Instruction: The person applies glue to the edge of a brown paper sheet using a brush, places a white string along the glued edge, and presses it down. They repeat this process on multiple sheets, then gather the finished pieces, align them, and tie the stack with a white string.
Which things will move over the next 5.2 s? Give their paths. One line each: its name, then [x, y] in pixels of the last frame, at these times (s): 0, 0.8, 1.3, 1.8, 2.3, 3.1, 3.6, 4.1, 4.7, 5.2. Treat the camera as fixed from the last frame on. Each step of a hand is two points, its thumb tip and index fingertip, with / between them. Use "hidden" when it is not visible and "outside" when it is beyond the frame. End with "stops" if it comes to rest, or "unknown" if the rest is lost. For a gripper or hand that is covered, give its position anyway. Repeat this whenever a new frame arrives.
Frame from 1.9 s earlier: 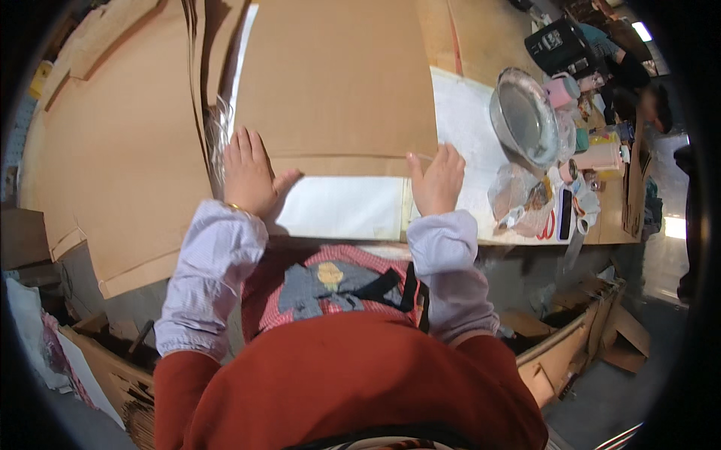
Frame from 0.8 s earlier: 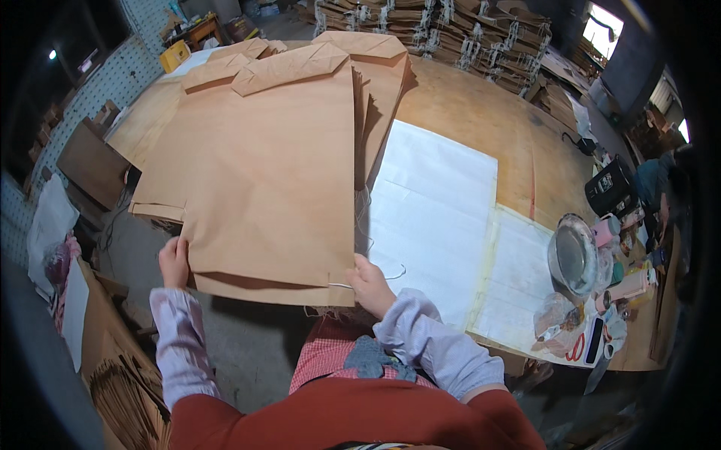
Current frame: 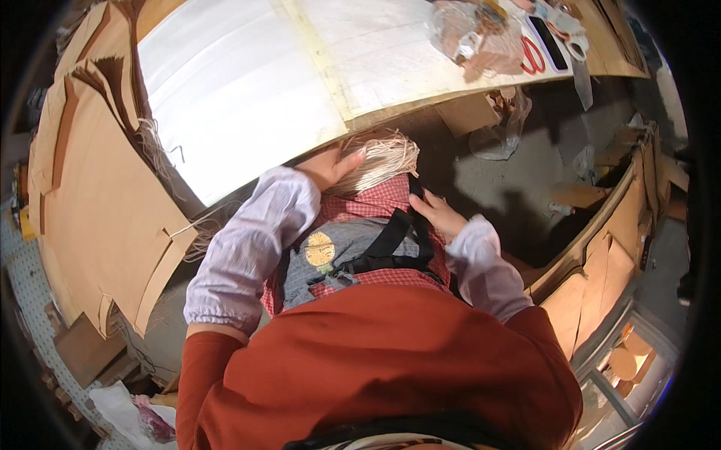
bundle of white strings: [372, 161] [427, 143] [441, 147] [421, 149] [424, 146] [366, 220] [434, 184] [612, 233] [559, 287] [552, 281]
left hand: [367, 153]/[346, 135] [394, 181]/[383, 134] [409, 180]/[409, 162] [399, 172]/[405, 153] [398, 171]/[408, 148] [357, 254]/[363, 183] [240, 229]/[219, 203] [279, 238]/[277, 213] [296, 197]/[308, 173] [302, 202]/[308, 183]
right hand: [408, 194]/[408, 187] [416, 152]/[406, 137] [422, 150]/[415, 134] [440, 231]/[437, 213] [404, 171]/[381, 147] [379, 183]/[355, 146] unknown

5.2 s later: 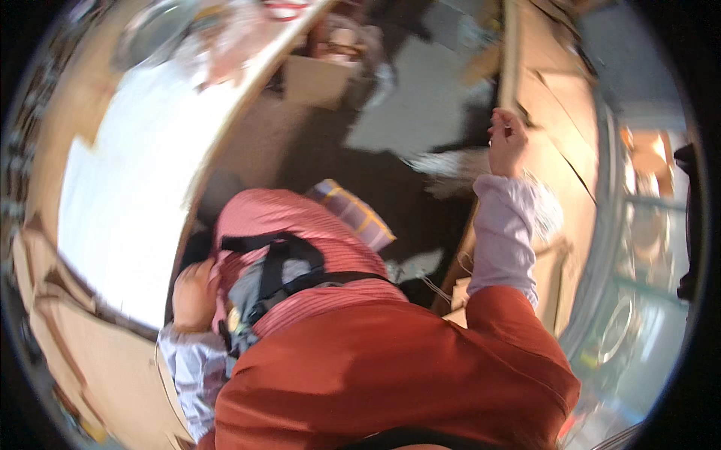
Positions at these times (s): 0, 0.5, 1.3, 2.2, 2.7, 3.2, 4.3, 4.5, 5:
shiny plastic tie strip: hidden hidden hidden hidden hidden hidden [345, 394] [359, 395] [269, 375]
left hand: [215, 278]/[209, 261] [208, 298]/[202, 281] outside/[75, 412] unknown
right hand: [494, 120]/[493, 116] [572, 193]/[572, 196] [266, 195]/[259, 197] [190, 256]/[186, 259] [191, 353]/[163, 372] [169, 355]/[149, 368] [288, 400]/[291, 416] [320, 403]/[321, 404] [225, 413]/[235, 409]

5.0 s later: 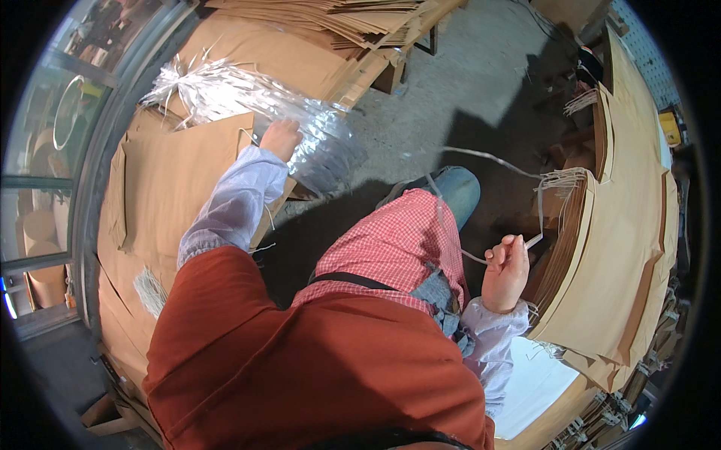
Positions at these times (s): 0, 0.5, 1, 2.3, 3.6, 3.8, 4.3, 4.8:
shiny plastic tie strip: [451, 231] [452, 220] [619, 302] [635, 304] stops
shiny plastic tie strip: hidden [331, 177] [477, 227] [582, 70] [603, 37] [620, 57] [627, 85] [631, 120]
left hand: [294, 140]/[295, 140] [403, 222]/[402, 220] [498, 222]/[497, 220] [588, 20]/[585, 21] unknown
right hand: [522, 239]/[506, 243] [456, 250]/[451, 252] unknown

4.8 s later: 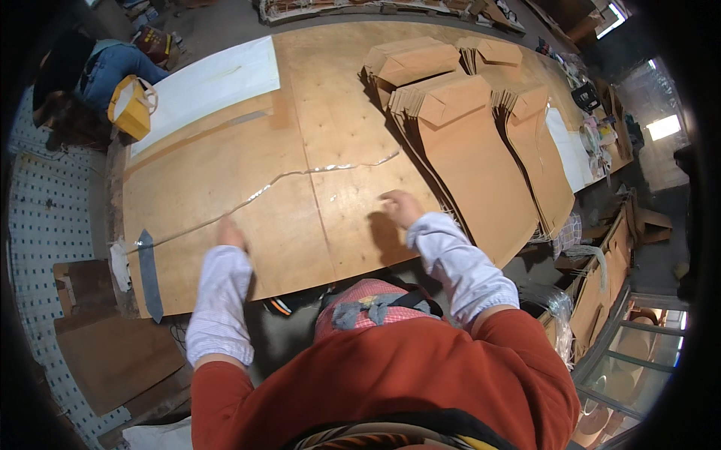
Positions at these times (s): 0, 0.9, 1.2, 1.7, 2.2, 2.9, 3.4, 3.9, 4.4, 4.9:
stack of brown paper bags: [475, 169] [465, 130] [466, 145] [443, 175] [435, 144] [303, 236] [325, 277] [315, 290] [376, 230] [416, 223]
left hand: [233, 229]/[226, 212] [378, 97]/[388, 104] [425, 157]/[424, 155] [410, 209]/[405, 201] [357, 224]/[355, 213] [279, 219]/[272, 191] [234, 259]/[226, 248] [219, 249]/[212, 247] [254, 230]/[239, 201] [288, 216]/[276, 177]

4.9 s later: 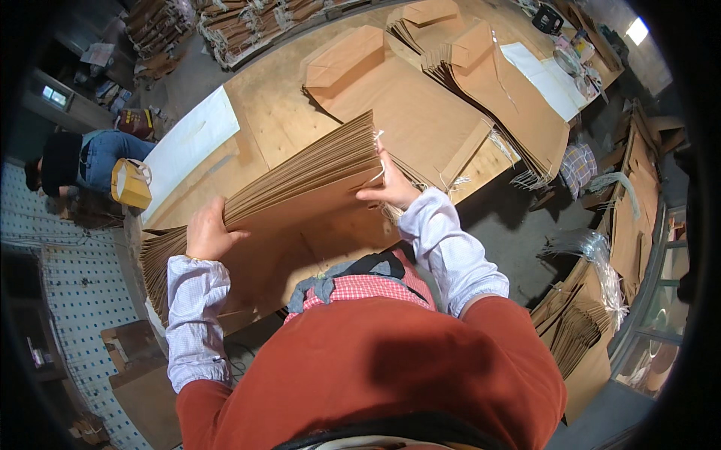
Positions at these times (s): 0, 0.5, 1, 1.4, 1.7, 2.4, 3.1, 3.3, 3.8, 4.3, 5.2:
stack of brown paper bags: [287, 208] [282, 208] [285, 208] [281, 214] [254, 224] [271, 257] [254, 257] [245, 252] [231, 259] [244, 257] [220, 266]
left hand: [243, 234]/[224, 207] [242, 232]/[223, 202] [239, 229]/[222, 201] [234, 227]/[215, 222] [240, 224]/[225, 221] [209, 274]/[204, 271] [233, 245]/[230, 240] [246, 308]/[197, 292] [246, 323]/[208, 281] [166, 282]/[170, 268] [207, 315]/[214, 318]
right hand: [365, 182]/[372, 138] [383, 124]/[361, 122] [379, 135]/[353, 135] [369, 158]/[368, 119] [268, 192]/[261, 180] [376, 190]/[379, 184] [252, 236]/[250, 228] [249, 249]/[250, 235] [249, 258]/[250, 235] [251, 251]/[249, 233] [254, 251]/[247, 232]

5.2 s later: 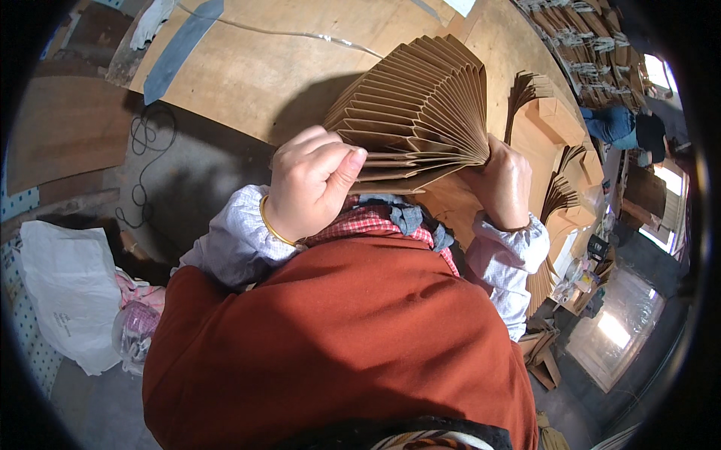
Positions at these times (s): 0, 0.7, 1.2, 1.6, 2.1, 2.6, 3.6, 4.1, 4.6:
stack of brown paper bags: [439, 135] [440, 130] [443, 129] [443, 130] [441, 132] [443, 135] [442, 144] [444, 156] [305, 174]
left hand: [360, 153]/[351, 160] [362, 126]/[364, 112] [377, 112]/[366, 116] [388, 101]/[387, 90] [395, 84]/[397, 68] [410, 80]/[395, 80] [456, 62]/[456, 49] [283, 183]/[283, 172] [302, 147]/[295, 136]
right hand: [456, 161]/[478, 148] [456, 161]/[479, 153] [456, 162]/[480, 153] [459, 161]/[478, 150] [459, 160]/[482, 157] [460, 163]/[480, 157] [460, 166]/[478, 155] [493, 219]/[505, 216] [451, 312]/[451, 283]

